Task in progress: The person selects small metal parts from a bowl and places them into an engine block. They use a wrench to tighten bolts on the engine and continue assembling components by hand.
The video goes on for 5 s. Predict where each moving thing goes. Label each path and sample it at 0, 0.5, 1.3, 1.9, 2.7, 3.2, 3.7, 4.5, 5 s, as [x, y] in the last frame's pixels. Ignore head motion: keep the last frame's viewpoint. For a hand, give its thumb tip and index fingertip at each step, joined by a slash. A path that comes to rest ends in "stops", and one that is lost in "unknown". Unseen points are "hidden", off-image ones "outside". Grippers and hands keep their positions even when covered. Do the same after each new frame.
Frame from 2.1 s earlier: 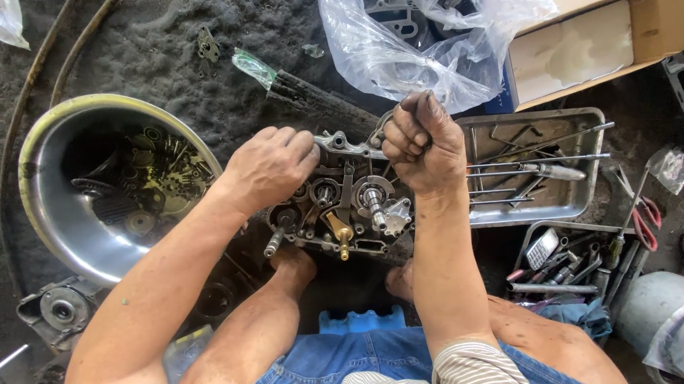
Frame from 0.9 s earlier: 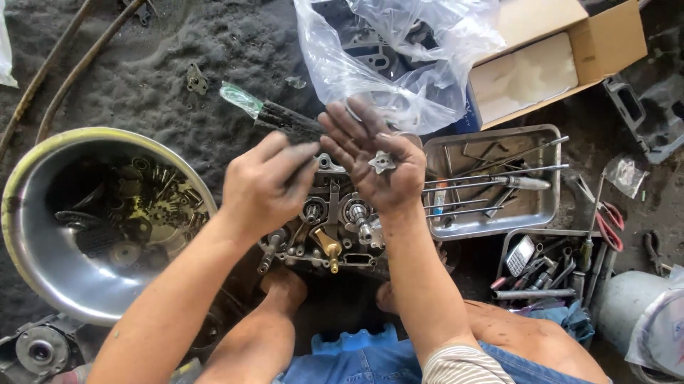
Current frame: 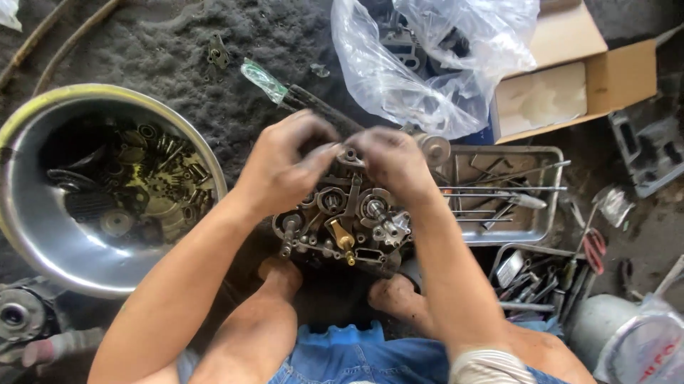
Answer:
star-shaped metal cam plate: hidden hidden hidden hidden [383, 161] [361, 145] hidden hidden hidden
left hand: [336, 148]/[339, 142] [303, 171]/[305, 164] [330, 172]/[327, 176] [312, 157]/[303, 137] [332, 151]/[337, 144] [342, 127]/[337, 123] [317, 163]/[315, 156] [329, 170]/[329, 166] [326, 164]/[312, 137]
right hand: [359, 148]/[350, 142] [338, 183]/[327, 182] [341, 192]/[329, 190] [340, 191]/[327, 186] [381, 121]/[356, 96] [345, 107]/[328, 74] [355, 161]/[350, 157] [357, 146]/[354, 143] [366, 143]/[355, 138]

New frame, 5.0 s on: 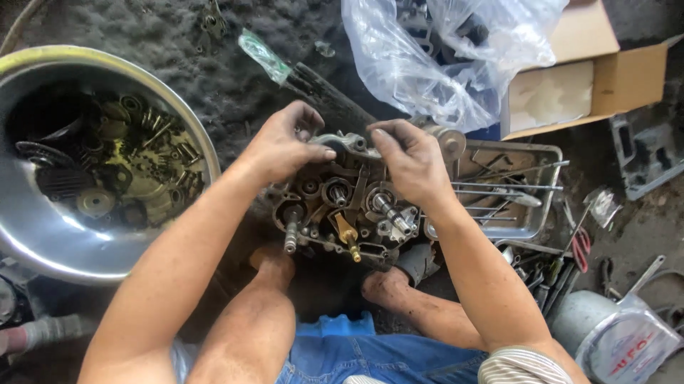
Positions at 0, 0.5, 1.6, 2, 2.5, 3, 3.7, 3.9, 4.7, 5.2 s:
star-shaped metal cam plate: hidden [350, 141] [445, 107] [458, 85] [462, 79] [407, 115] [338, 160] [335, 159] stops
left hand: [334, 154]/[319, 124] [336, 153]/[336, 118] [310, 176]/[311, 167] [310, 172]/[318, 161] [312, 175]/[320, 161] [308, 181]/[318, 165] [304, 184]/[317, 171] stops
right hand: [380, 134]/[368, 128] [363, 138]/[358, 77] [445, 103]/[459, 86] [458, 84]/[475, 77] [461, 81]/[476, 75] unknown

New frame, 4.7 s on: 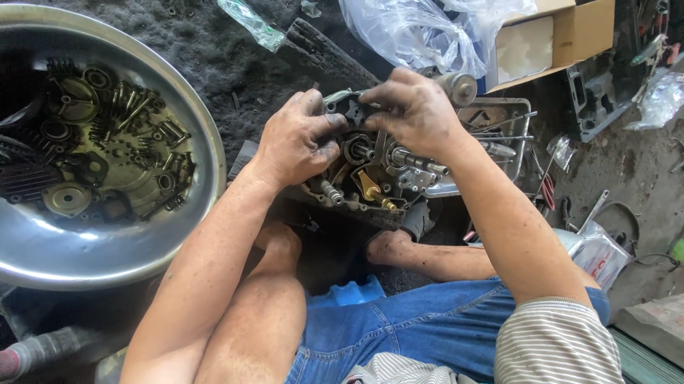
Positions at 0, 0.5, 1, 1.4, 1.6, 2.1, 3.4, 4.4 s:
right hand: [368, 120]/[365, 100] [367, 119]/[351, 98] [367, 113]/[347, 104] [365, 113]/[348, 101] [361, 114]/[351, 100] [353, 113]/[356, 107] [358, 109]/[360, 108] [360, 114]/[359, 115]

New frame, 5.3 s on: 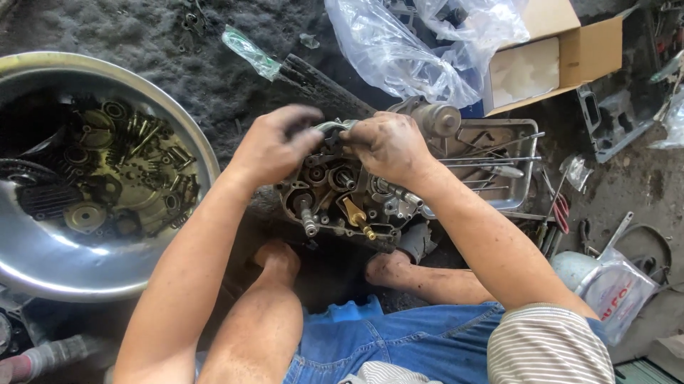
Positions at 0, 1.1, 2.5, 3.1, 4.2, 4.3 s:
left hand: [313, 134]/[317, 118] [323, 166]/[329, 153] [322, 152]/[318, 135] [331, 145]/[322, 131] [323, 147]/[328, 135] [329, 149]/[336, 137]

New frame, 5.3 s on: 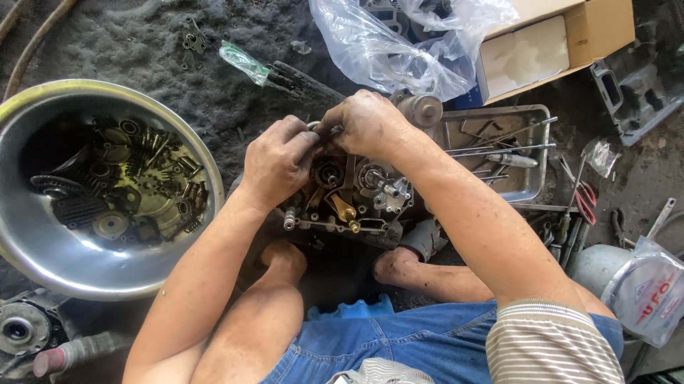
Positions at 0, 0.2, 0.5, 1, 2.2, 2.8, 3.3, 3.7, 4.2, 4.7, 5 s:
star-shaped metal cam plate: [326, 135] [327, 137] [326, 135] [327, 136] [337, 112] [313, 133] hidden hidden hidden hidden hidden
T-handle socket wrench: [504, 137] [504, 137] [504, 137] [504, 137] [504, 137] [504, 137] [504, 137] [537, 127] [521, 135] [522, 132] [512, 141]
left hand: [320, 142]/[314, 143] [321, 148]/[314, 143] [316, 141]/[311, 139] [321, 147]/[316, 140] [278, 356]/[286, 347] [207, 242]/[205, 231] unknown
right hand: [331, 140]/[317, 134] [329, 139]/[318, 134] [329, 140]/[317, 134] [327, 143]/[319, 134] [345, 124]/[341, 105] [326, 140]/[317, 126] [277, 125]/[264, 135] [256, 127]/[240, 127] [272, 143]/[258, 147] [304, 130]/[295, 130] [327, 125]/[313, 128]

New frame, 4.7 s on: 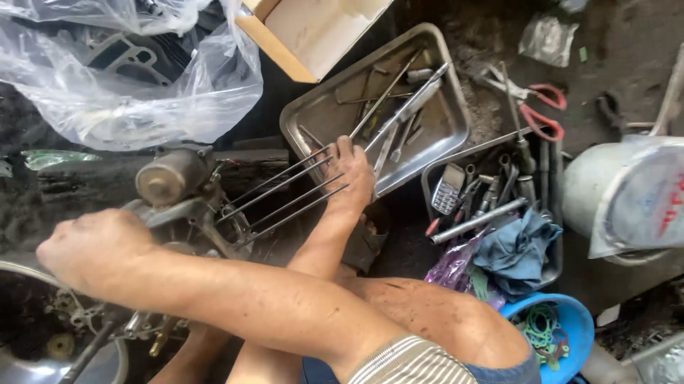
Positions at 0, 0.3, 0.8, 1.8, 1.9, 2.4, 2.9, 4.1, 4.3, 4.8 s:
T-handle socket wrench: [383, 98] [373, 119] [398, 181] outside outside outside outside outside outside outside
left hand: [360, 165]/[357, 160] [358, 172]/[354, 165] [405, 204]/[391, 204] outside outside outside outside outside outside outside
right hand: [78, 259]/[81, 256] [94, 246]/[93, 247] [95, 243]/[95, 245] [99, 259]/[74, 252] [99, 258]/[80, 254] [112, 247]/[72, 235] [102, 277]/[91, 253] [101, 255]/[75, 256] [101, 253]/[62, 255] [106, 252]/[69, 252]

